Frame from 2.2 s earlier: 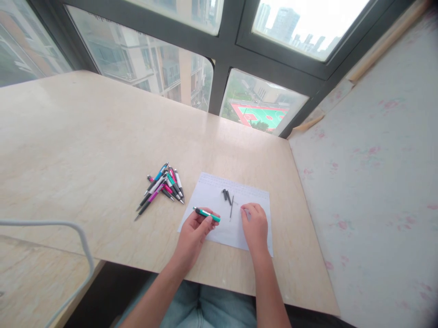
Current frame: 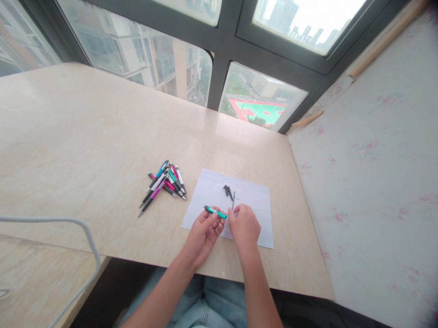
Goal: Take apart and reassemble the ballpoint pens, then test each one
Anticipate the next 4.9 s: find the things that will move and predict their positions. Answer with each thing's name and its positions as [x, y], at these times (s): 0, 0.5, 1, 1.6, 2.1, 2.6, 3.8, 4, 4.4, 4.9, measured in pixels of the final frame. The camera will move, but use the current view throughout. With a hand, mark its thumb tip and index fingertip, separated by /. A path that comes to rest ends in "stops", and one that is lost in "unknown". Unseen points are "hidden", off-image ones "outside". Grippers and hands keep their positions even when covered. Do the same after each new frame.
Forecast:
thin ink refill: [233, 202] [234, 200] [239, 200] [243, 222] [238, 226] [240, 228] [237, 224] [237, 223] [232, 219] [234, 220]
left hand: [219, 215]/[218, 210] [220, 215]/[220, 210] [219, 215]/[219, 210] [218, 214]/[216, 210] [221, 217]/[220, 211] [226, 221]/[225, 217] [223, 218]/[221, 212] [223, 218]/[222, 213] [217, 214]/[216, 209] [218, 215]/[217, 210]
right hand: [233, 209]/[235, 213] [236, 208]/[237, 212] [238, 210]/[237, 214] [250, 233]/[247, 231] [249, 234]/[246, 232] [248, 231]/[247, 226] [246, 227]/[244, 232] [246, 222]/[245, 235] [250, 224]/[242, 222] [240, 197]/[237, 198]

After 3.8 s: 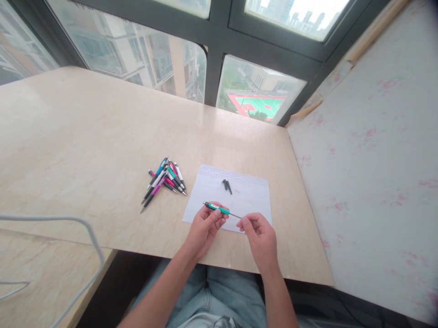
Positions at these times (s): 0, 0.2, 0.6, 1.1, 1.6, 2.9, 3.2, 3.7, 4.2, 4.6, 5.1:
black inner pen tube: [229, 188] [229, 188] [229, 188] [229, 188] [229, 188] [229, 188] [229, 188] [229, 188] [230, 187] [247, 207] [251, 216]
small metal spring: [237, 191] [237, 191] [237, 191] [238, 191] [243, 209] [242, 216] [241, 217] [237, 212] [238, 212] [237, 212] hidden
right hand: [244, 218]/[242, 223] [243, 213]/[243, 226] [247, 215]/[241, 214] [239, 191]/[236, 191] [244, 210]/[243, 209] [245, 218]/[242, 218] [245, 220]/[242, 219] [241, 221]/[242, 204] [233, 191]/[232, 191] [255, 211]/[252, 211] [259, 220]/[257, 217]

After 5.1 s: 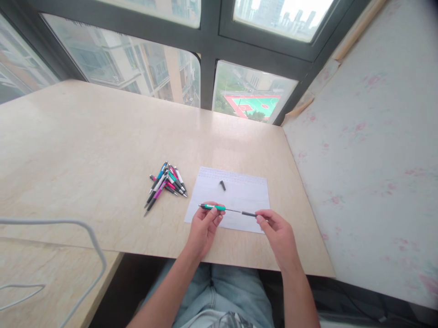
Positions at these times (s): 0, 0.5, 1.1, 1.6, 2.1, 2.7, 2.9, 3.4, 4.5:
green pen barrel: [213, 208] [216, 210] [216, 209] [219, 212] [219, 211] [220, 212] [219, 212] [221, 212] [216, 207]
black inner pen tube: [249, 214] [235, 213] [236, 214] [237, 216] [237, 217] [238, 217] [237, 217] [239, 220] [234, 215]
left hand: [217, 209]/[215, 205] [221, 212]/[219, 208] [222, 212]/[220, 208] [223, 214]/[222, 210] [224, 215]/[222, 210] [224, 214]/[222, 210] [224, 214]/[223, 210] [225, 216]/[225, 212] [219, 209]/[220, 205]
right hand: [258, 217]/[255, 215] [245, 216]/[242, 214] [245, 217]/[242, 216] [244, 216]/[241, 224] [244, 217]/[243, 226] [246, 216]/[242, 222] [244, 218]/[241, 226] [247, 216]/[242, 233] [253, 208]/[239, 215]

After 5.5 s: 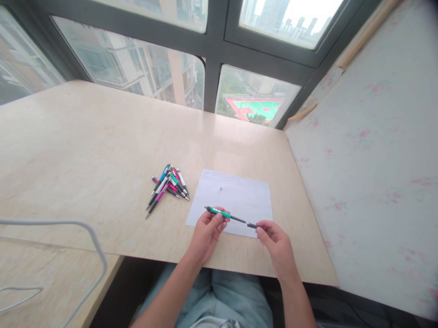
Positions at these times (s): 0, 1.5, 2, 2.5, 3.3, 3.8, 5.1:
black rubber grip sleeve: [253, 226] [247, 226] [241, 223] [242, 224] [237, 224] [238, 221] [244, 225]
silver pen tip cone: [221, 189] [221, 189] [221, 189] [221, 189] [227, 198] [252, 226] [256, 229]
right hand: [258, 229]/[256, 226] [253, 229]/[251, 225] [244, 226]/[241, 223] [244, 228]/[243, 225] [230, 199]/[227, 201] [253, 227]/[251, 224] [256, 223]/[249, 235]

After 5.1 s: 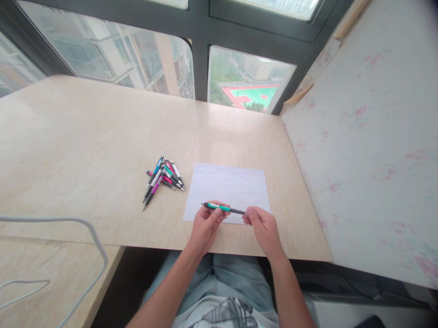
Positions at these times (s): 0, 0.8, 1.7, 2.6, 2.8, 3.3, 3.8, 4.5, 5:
green pen barrel: [217, 208] [217, 208] [218, 208] [231, 209] [236, 210] [256, 204] [257, 201] [271, 201] [269, 201]
black rubber grip sleeve: [237, 211] [237, 212] [238, 213] [226, 232] [228, 235] [242, 218] [241, 213] [256, 213] [254, 214]
silver pen tip cone: [246, 213] [245, 214] [245, 215] [223, 244] [225, 246] [234, 226] [240, 223] [248, 219] [246, 221]
left hand: [220, 210]/[221, 206] [221, 209]/[221, 205] [222, 210]/[222, 206] [235, 219]/[231, 217] [238, 222]/[235, 219] [235, 219]/[238, 215] [238, 221]/[237, 217] [233, 217]/[235, 217] [233, 217]/[235, 216]
right hand: [250, 208]/[244, 220] [249, 211]/[245, 213] [247, 211]/[247, 227] [234, 214]/[234, 202] [236, 213]/[235, 206] [259, 201]/[259, 197] [250, 207]/[267, 189] [267, 203]/[280, 190] [265, 204]/[278, 190]

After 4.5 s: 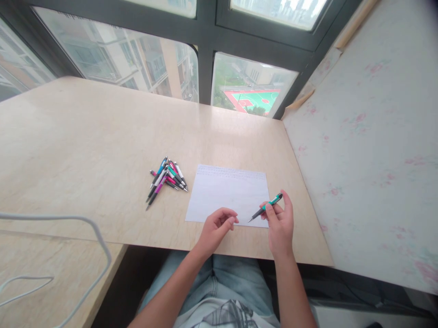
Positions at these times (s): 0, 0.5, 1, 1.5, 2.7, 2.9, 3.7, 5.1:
green pen barrel: [272, 202] [270, 203] [271, 204] [265, 192] [279, 185] [276, 185] [270, 181] [272, 179]
black rubber grip sleeve: [257, 214] [255, 215] [256, 214] [249, 201] [261, 180] stops
silver pen tip cone: [250, 220] [249, 222] [249, 221] [241, 206] [252, 177] stops
right hand: [269, 204]/[281, 192] [267, 206]/[279, 192] [268, 205]/[281, 192] [261, 193]/[276, 181] [264, 173]/[263, 178] [259, 171]/[254, 174] [254, 172]/[256, 182] [257, 173]/[261, 182]

